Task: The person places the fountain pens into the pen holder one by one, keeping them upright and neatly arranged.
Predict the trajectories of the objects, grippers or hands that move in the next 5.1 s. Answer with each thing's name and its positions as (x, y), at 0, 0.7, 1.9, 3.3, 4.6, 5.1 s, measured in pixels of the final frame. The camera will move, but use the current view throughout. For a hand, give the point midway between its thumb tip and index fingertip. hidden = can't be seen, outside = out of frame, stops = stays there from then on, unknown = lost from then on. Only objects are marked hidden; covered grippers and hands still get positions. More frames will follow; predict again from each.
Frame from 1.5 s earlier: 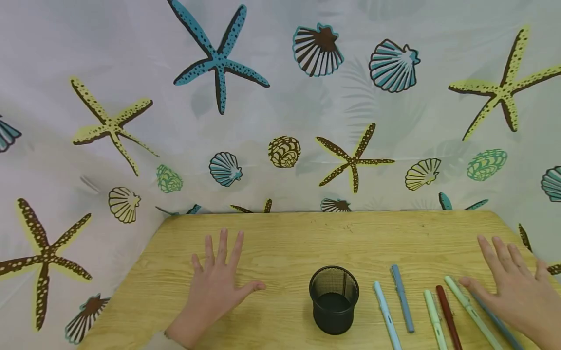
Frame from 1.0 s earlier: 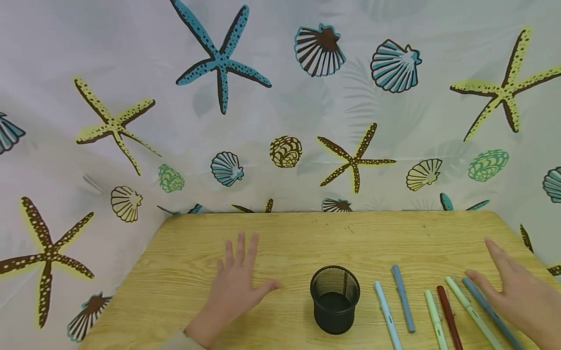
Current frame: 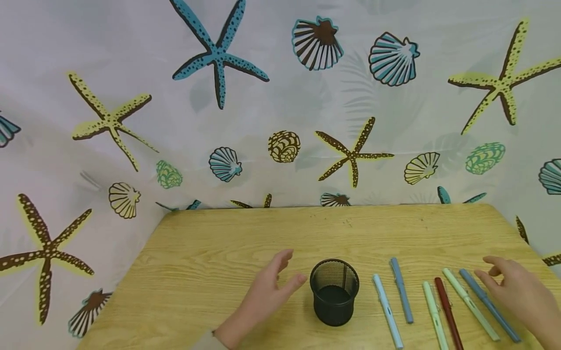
blue fountain pen: (489, 305) (489, 305) (488, 306) (486, 288) (464, 267) (452, 260)
left hand: (283, 251) (304, 264) (314, 266) stops
right hand: (445, 257) (439, 268) (439, 277) (442, 256) (425, 241) (418, 237)

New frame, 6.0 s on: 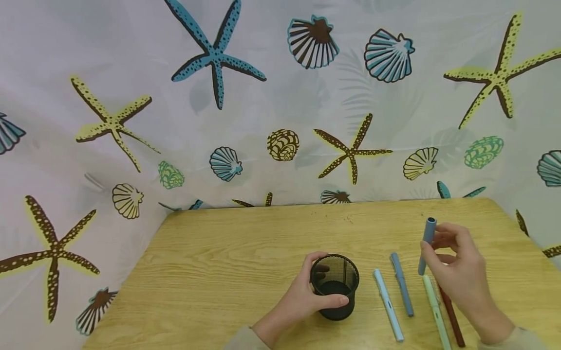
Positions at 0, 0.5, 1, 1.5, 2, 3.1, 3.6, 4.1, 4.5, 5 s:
blue fountain pen: (426, 246) (409, 242) (394, 239) (378, 242) (366, 247) (352, 265) (339, 273) stops
right hand: (398, 230) (386, 230) (373, 228) (358, 230) (348, 234) (332, 245) (331, 247) (344, 245) (355, 243) (369, 246)

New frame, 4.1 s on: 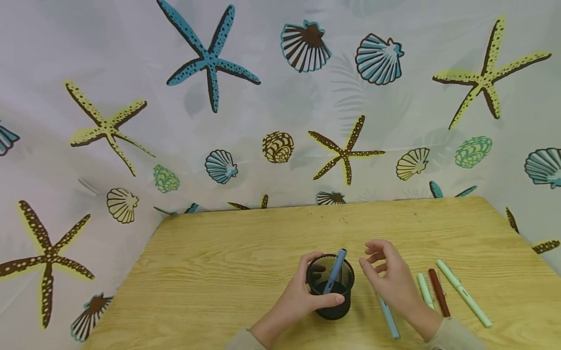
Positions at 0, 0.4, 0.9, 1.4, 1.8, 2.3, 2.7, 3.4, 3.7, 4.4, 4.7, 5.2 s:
right hand: (339, 245) (349, 243) (363, 245) (379, 245) (389, 244) (404, 245) (416, 246) (422, 260) (421, 262) (418, 268) (418, 267) (417, 259)

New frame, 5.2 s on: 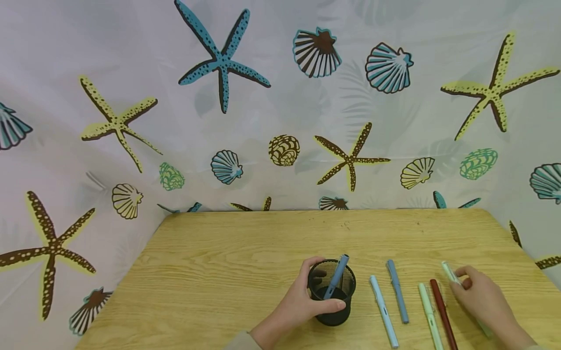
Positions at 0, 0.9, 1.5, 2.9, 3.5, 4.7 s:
pale green fountain pen: (466, 297) (450, 278) (430, 265) (377, 254) (356, 257) (345, 284)
right hand: (420, 268) (408, 251) (395, 242) (354, 235) (337, 238) (328, 252)

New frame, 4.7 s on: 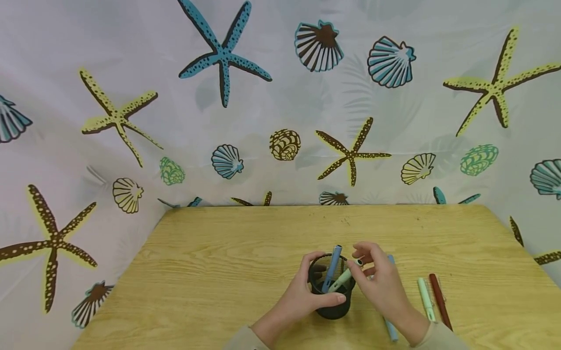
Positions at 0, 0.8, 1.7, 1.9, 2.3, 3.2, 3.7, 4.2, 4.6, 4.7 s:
dark red fountain pen: (443, 308) (443, 308) (443, 308) (443, 308) (443, 308) (449, 313) (452, 314) (453, 313) (449, 305) (448, 303)
right hand: (328, 246) (343, 249) (377, 247) (386, 245) (397, 250) (406, 275) (406, 277) (409, 275) (408, 266) (408, 265)

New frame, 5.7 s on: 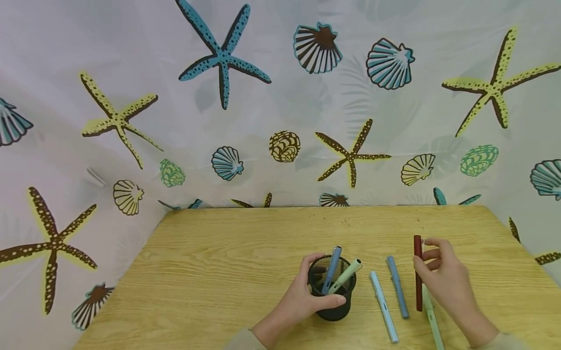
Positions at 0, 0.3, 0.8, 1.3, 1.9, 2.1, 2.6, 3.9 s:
dark red fountain pen: (418, 273) (404, 268) (389, 262) (373, 257) (359, 252) (355, 256) (350, 266) (345, 277)
right hand: (390, 240) (379, 237) (366, 235) (354, 230) (344, 231) (338, 235) (337, 243) (360, 246)

